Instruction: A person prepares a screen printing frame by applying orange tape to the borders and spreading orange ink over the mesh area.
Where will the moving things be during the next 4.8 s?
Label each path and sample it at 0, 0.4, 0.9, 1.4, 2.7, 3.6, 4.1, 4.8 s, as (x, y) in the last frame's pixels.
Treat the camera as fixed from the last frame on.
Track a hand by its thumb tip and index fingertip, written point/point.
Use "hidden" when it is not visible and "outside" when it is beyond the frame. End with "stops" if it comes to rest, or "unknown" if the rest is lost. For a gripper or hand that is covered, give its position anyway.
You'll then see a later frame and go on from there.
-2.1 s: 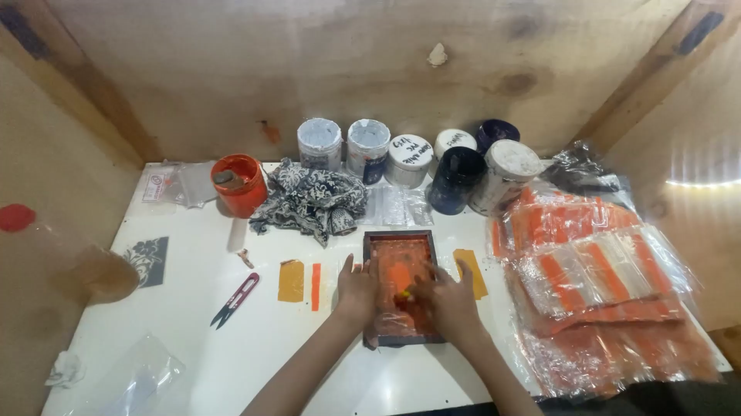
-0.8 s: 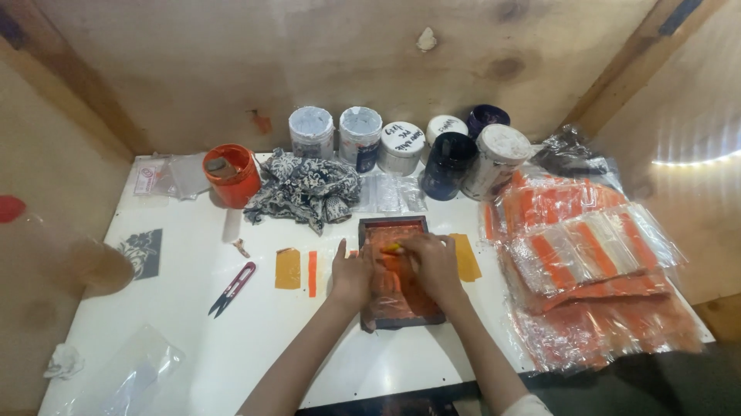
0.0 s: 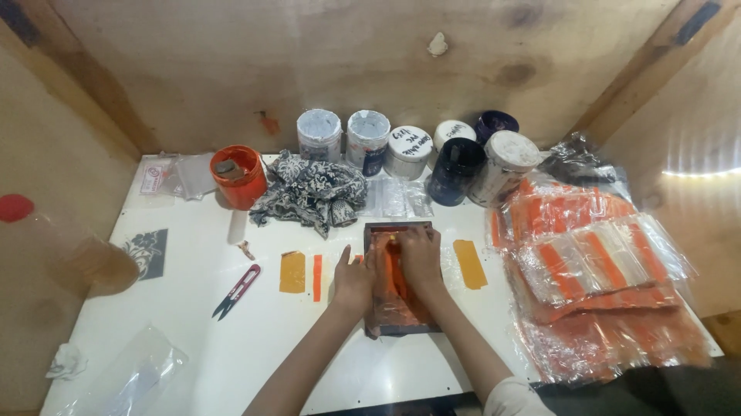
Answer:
small yellow squeegee: (394, 239) (387, 273) (396, 307) (396, 269) (402, 297) (405, 263) (387, 264) (407, 306)
left hand: (357, 304)/(374, 249) (363, 298)/(374, 252) (377, 331)/(374, 249) (370, 302)/(376, 253) (379, 339)/(379, 249) (364, 310)/(377, 253) (364, 290)/(376, 250) (372, 298)/(376, 259)
right hand: (400, 244)/(395, 242) (395, 276)/(385, 271) (403, 313)/(395, 302) (400, 277)/(399, 272) (408, 309)/(403, 291) (416, 266)/(414, 264) (395, 268)/(387, 263) (406, 321)/(406, 310)

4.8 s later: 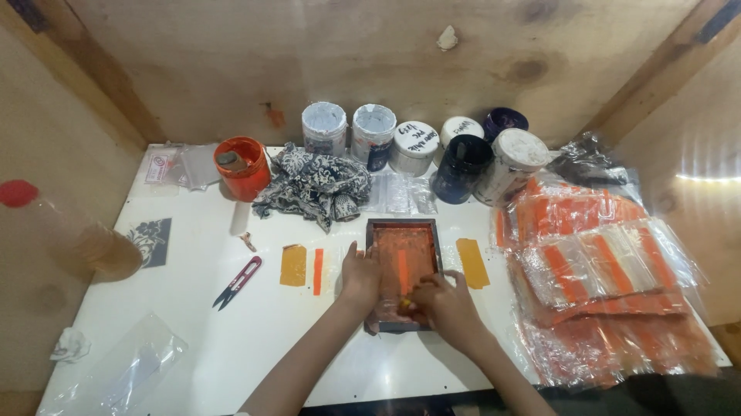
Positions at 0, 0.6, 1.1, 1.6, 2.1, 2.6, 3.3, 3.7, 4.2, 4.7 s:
small yellow squeegee: (406, 304) (401, 285) (404, 254) (406, 282) (403, 257) (400, 287) (389, 261) (388, 292) (402, 257) (400, 269)
left hand: (372, 294)/(378, 256) (359, 298)/(376, 252) (359, 301)/(376, 250) (375, 320)/(378, 247) (359, 301)/(377, 249) (371, 299)/(378, 249) (361, 290)/(374, 248) (367, 289)/(375, 245) (363, 301)/(374, 248) (366, 299)/(375, 248)
right hand: (405, 319)/(405, 308) (405, 288)/(403, 283) (409, 259)/(407, 253) (407, 293)/(408, 282) (414, 263)/(408, 260) (407, 292)/(403, 285) (395, 270)/(391, 262) (395, 303)/(390, 291) (415, 260)/(413, 258) (406, 270)/(400, 264)

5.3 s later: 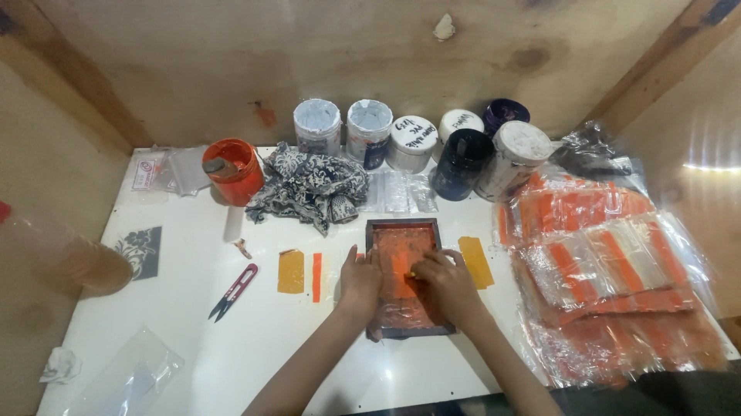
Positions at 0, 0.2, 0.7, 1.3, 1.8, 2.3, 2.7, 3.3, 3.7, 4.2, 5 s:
small yellow squeegee: (411, 275) (406, 303) (399, 249) (409, 237) (389, 281) (401, 300) (402, 255) (404, 238) (400, 274) (404, 265) (411, 262)
left hand: (361, 301)/(374, 252) (378, 343)/(383, 255) (366, 315)/(380, 252) (360, 307)/(374, 253) (363, 285)/(376, 249) (378, 314)/(374, 318) (375, 329)/(375, 318) (372, 324)/(375, 333) stops
right hand: (410, 282)/(412, 275) (412, 313)/(408, 301) (402, 250)/(395, 248) (407, 238)/(410, 239) (397, 288)/(389, 279) (406, 309)/(404, 302) (420, 280)/(404, 252) (415, 242)/(403, 235) (403, 288)/(400, 272) (418, 272)/(409, 262) (415, 267)/(415, 260)

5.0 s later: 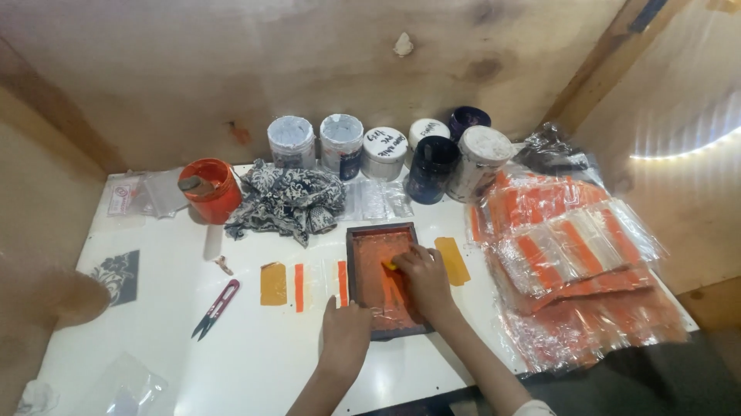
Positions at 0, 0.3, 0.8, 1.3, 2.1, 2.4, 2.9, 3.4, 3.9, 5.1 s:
dark wooden screen printing frame: (389, 280) (389, 280) (389, 280) (389, 280) (389, 280) (389, 280) (389, 280) (391, 280) (394, 271) (433, 280)
small yellow squeegee: (390, 265) (392, 314) (379, 238) (385, 273) (382, 300) (386, 322) (386, 327) (389, 322) (410, 316) (438, 327)
left hand: (355, 330)/(359, 335) (355, 330)/(359, 337) (359, 340)/(357, 330) (357, 332)/(361, 339) (362, 336)/(363, 332) (363, 335)/(365, 328) (335, 311)/(334, 292) (317, 322)/(325, 293) stops
right hand: (395, 269)/(394, 263) (418, 326)/(396, 313) (387, 241)/(376, 240) (404, 278)/(386, 269) (396, 309)/(383, 295) (407, 334)/(389, 317) (370, 352)/(367, 324) (368, 342)/(367, 318) (389, 327)/(391, 316) (423, 340)/(423, 328)

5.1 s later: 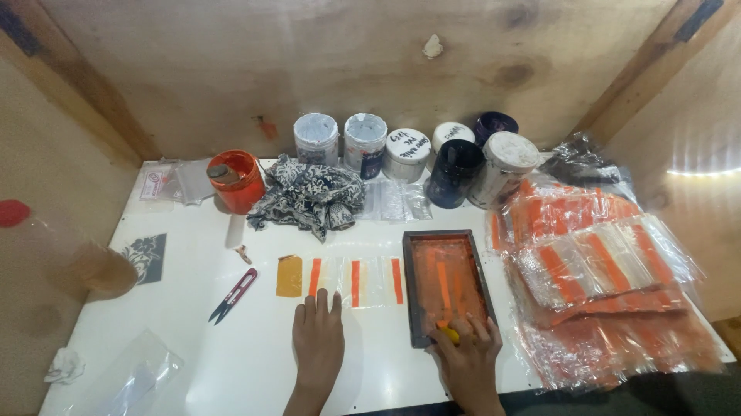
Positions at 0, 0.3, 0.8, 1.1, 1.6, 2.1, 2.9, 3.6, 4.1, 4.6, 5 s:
small yellow squeegee: (449, 334) (443, 328) (442, 326) (443, 328) (448, 328) (444, 330) (437, 256) (435, 257) (434, 257) (437, 308) (425, 243)
left hand: (326, 320)/(334, 292) (325, 322)/(334, 293) (324, 322)/(333, 293) (326, 323)/(333, 293) (323, 319)/(333, 289) (414, 347)/(401, 275) (420, 341)/(407, 275) (379, 280)/(394, 267) (417, 353)/(410, 268) (420, 353)/(410, 300) (409, 329)/(411, 276)
right hand: (434, 347)/(435, 334) (427, 343)/(428, 327) (424, 342)/(426, 326) (428, 343)/(427, 325) (425, 347)/(430, 321) (455, 346)/(450, 330) (440, 258)/(437, 255) (444, 260)/(436, 261) (439, 261)/(434, 259) (447, 324)/(438, 311) (433, 244)/(424, 240)

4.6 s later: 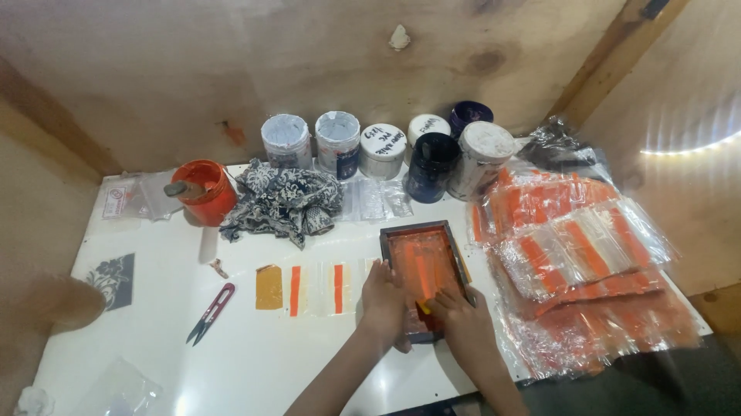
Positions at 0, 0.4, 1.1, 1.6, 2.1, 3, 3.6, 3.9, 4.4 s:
small yellow squeegee: (426, 305) (410, 238) (430, 273) (433, 284) (414, 292) (416, 247) (424, 308) (422, 248) (431, 294)
left hand: (411, 353)/(398, 299) (399, 329)/(397, 275) (398, 351)/(396, 277) (395, 327)/(396, 279) (404, 324)/(395, 280) (394, 334)/(399, 284) (411, 350)/(395, 290) stops
right hand: (437, 320)/(427, 308) (418, 238)/(409, 235) (439, 278)/(435, 275) (434, 296)/(433, 284) (420, 297)/(420, 293) (427, 247)/(418, 247) (448, 315)/(428, 306) (427, 251)/(424, 242) (445, 311)/(436, 292)

